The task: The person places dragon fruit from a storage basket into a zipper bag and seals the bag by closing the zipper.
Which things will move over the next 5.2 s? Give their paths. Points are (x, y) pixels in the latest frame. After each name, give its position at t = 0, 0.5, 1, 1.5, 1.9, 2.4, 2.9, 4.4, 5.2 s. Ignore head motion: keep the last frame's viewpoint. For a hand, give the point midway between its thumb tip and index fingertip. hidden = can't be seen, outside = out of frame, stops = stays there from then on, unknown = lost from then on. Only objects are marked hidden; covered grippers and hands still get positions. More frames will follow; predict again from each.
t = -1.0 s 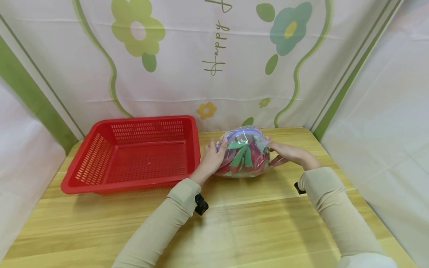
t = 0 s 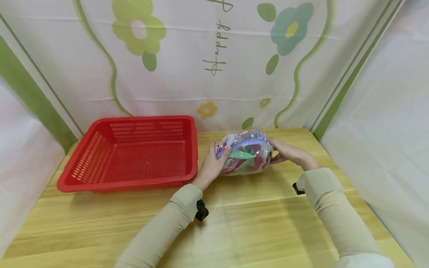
clear zipper bag of dragon fruit: (243, 153) (243, 154) (243, 155) (244, 159) (244, 159) (246, 161) (243, 163) (261, 149) (263, 150)
left hand: (224, 145) (224, 149) (224, 150) (224, 153) (225, 154) (227, 156) (228, 161) (250, 150) (251, 150)
right hand: (265, 140) (263, 139) (262, 142) (260, 143) (260, 143) (261, 147) (259, 152) (280, 135) (283, 134)

